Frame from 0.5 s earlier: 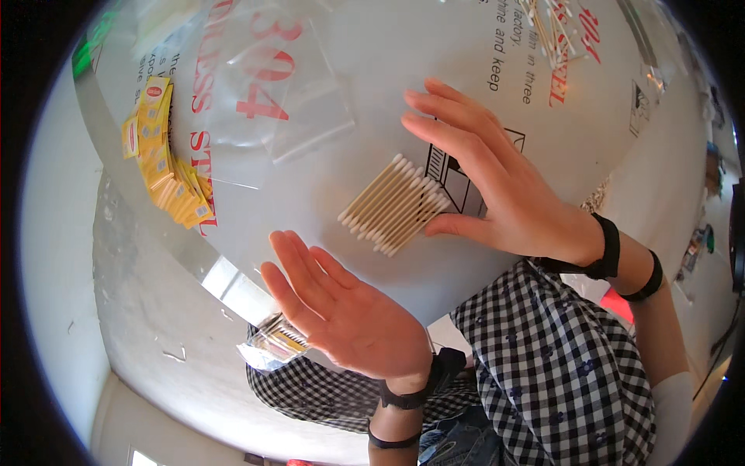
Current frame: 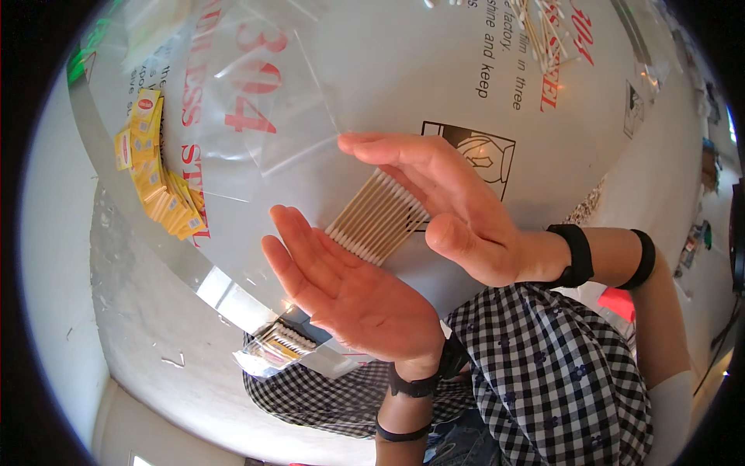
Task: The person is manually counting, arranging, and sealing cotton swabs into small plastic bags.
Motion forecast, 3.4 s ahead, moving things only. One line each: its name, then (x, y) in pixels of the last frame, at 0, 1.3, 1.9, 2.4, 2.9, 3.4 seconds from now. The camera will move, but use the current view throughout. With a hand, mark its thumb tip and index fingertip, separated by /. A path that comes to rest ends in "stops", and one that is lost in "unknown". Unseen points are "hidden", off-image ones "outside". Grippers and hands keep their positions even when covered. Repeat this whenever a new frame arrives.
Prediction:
bunch of wooden cotton swabs: (377, 217) (392, 218) stops
left hand: (295, 314)/(265, 234) (463, 250)/(351, 207) (463, 248)/(351, 206) unknown
right hand: (420, 246)/(359, 147) (457, 204)/(446, 219) (445, 201)/(442, 208) (449, 197)/(427, 202) (438, 195)/(421, 193) (436, 196)/(418, 192)

